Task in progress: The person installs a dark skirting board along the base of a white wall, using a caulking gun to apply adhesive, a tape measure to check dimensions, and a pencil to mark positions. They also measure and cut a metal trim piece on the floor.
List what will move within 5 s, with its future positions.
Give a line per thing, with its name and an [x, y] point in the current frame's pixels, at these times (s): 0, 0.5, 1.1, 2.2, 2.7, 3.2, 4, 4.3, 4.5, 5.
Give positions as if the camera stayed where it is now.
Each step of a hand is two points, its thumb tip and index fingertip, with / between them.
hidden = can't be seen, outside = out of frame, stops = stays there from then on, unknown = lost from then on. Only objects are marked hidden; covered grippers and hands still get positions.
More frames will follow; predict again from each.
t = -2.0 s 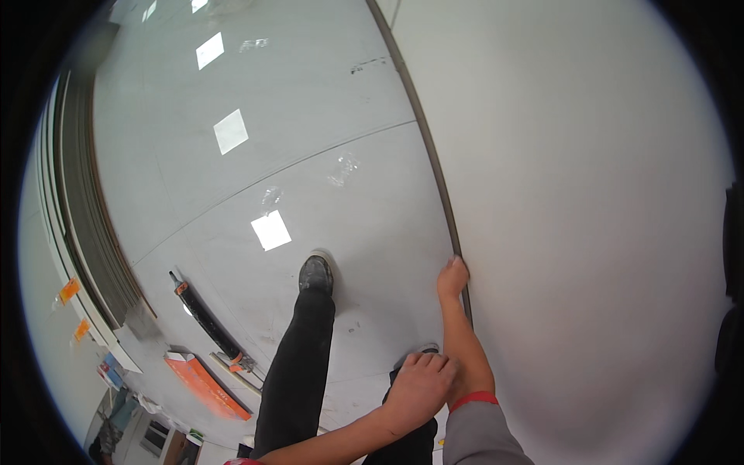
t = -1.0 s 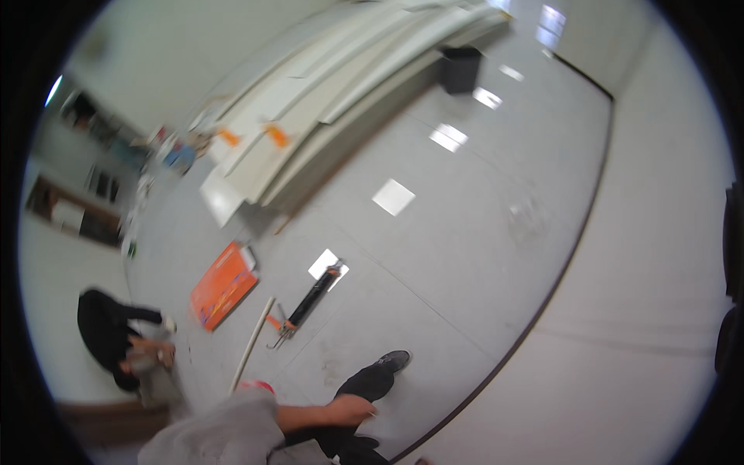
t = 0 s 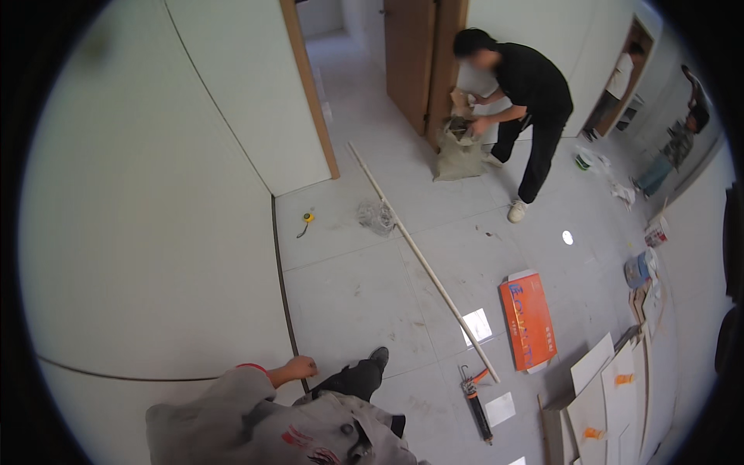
left hand: [318, 371]/[312, 370] [298, 307]/[296, 313] [301, 272]/[302, 281] [322, 227]/[322, 225] [329, 220]/[330, 216] [303, 195]/[305, 191] [321, 177]/[318, 176] [373, 178]/[371, 177] [411, 227]/[411, 224] [465, 347]/[463, 339]
right hand: outside [478, 342]/[474, 344] [448, 184]/[449, 188] [384, 201]/[388, 196] [376, 220]/[380, 219] [415, 292]/[415, 296] [335, 323]/[334, 329] [276, 327]/[274, 327] [297, 360]/[297, 359] outside

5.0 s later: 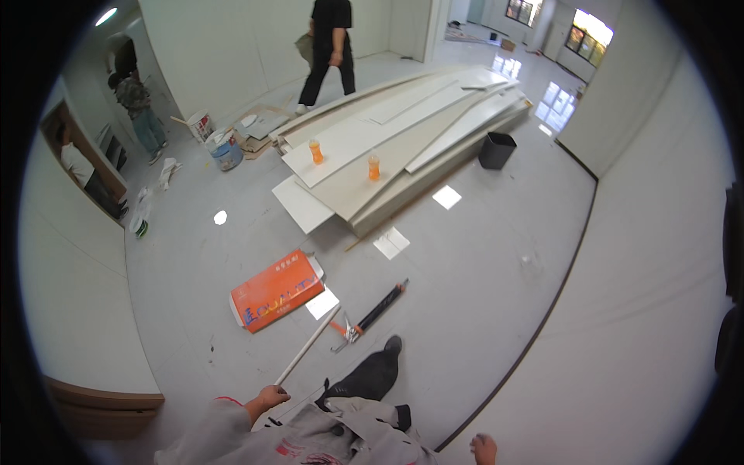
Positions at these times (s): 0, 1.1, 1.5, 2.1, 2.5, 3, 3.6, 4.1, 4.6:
left hand: [291, 398]/[287, 397] [413, 459]/[417, 461] outside outside outside outside outside outside outside
right hand: [475, 441]/[474, 439] [410, 284]/[411, 287] [310, 391]/[315, 390] outside outside outside outside outside outside

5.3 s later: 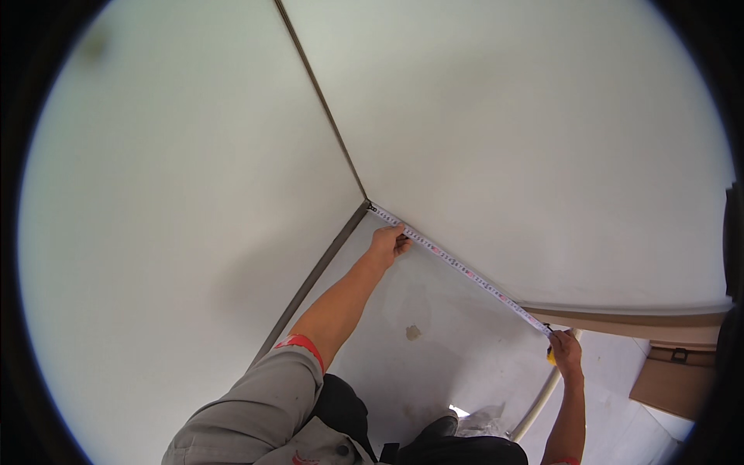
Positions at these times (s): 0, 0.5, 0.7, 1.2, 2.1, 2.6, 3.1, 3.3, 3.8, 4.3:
yellow tape measure: [552, 355] [549, 353] [548, 353] [548, 353] [549, 355] [560, 382] [560, 395] [568, 382] [565, 379] [564, 368]
left hand: [402, 223]/[406, 231] [394, 221]/[396, 226] [392, 219]/[394, 225] [389, 216]/[391, 223] [391, 217]/[393, 224] [429, 245]/[431, 256] [428, 255]/[430, 265] [426, 251]/[427, 261] [437, 240]/[439, 252] [417, 237]/[421, 246]
right hand: [553, 338]/[552, 339] [548, 337]/[548, 337] [548, 336]/[547, 337] [547, 336]/[546, 339] [548, 338]/[548, 339] [561, 368]/[559, 372] [553, 383]/[552, 387] [561, 370]/[560, 375] [566, 360]/[564, 363] [562, 351]/[561, 353]

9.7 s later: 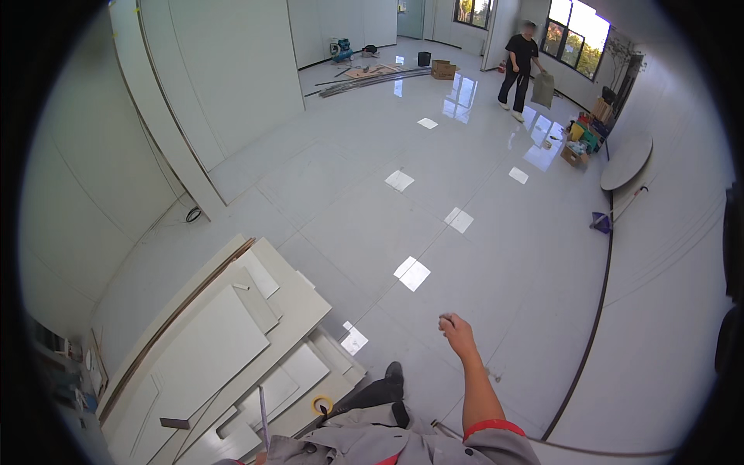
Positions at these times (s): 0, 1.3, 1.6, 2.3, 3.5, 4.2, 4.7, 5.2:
yellow tape measure: [264, 448] [388, 100] [397, 98] [382, 59] [391, 49] [379, 40] [397, 42] [389, 42]
left hand: [273, 433]/[279, 442] [386, 95]/[389, 99] [394, 95]/[396, 99] [380, 57]/[382, 60] [388, 49]/[390, 50] [376, 39]/[378, 40] [393, 44]/[394, 43] [386, 43]/[387, 43]
right hand: [445, 326]/[442, 325] [480, 145]/[481, 149] [469, 102]/[469, 105] [443, 75]/[444, 78] [427, 43]/[426, 44] [411, 41]/[412, 40] [390, 34]/[390, 35] [369, 36]/[368, 38]

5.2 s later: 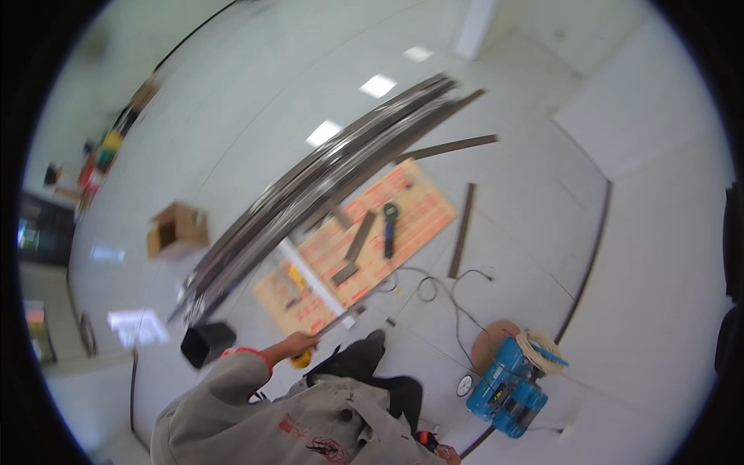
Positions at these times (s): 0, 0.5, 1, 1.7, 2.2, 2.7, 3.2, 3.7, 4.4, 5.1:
yellow tape measure: [302, 358] [337, 352] [348, 325] [339, 311] [336, 330] [337, 335] [330, 328] [327, 339] [319, 349] [315, 347]
long dark brown skirting board piece: [463, 230] [463, 230] [463, 230] [463, 230] [471, 229] [466, 220] [482, 192] [303, 256] [317, 315] [307, 306]
left hand: [317, 342]/[313, 352] [338, 332]/[341, 341] [345, 309]/[351, 315] [334, 296]/[340, 302] [327, 319]/[331, 322] [326, 325]/[328, 320] [314, 323]/[320, 313] [309, 336]/[312, 324] [304, 349]/[304, 344] [301, 348]/[297, 350]
right hand: [439, 445]/[438, 441] [491, 341]/[493, 340] [371, 254]/[367, 248] [366, 249]/[362, 247] [461, 256]/[478, 254] [454, 254]/[463, 254] [474, 225]/[479, 223] [353, 257]/[349, 254] [349, 291]/[341, 287] [354, 302]/[345, 299]

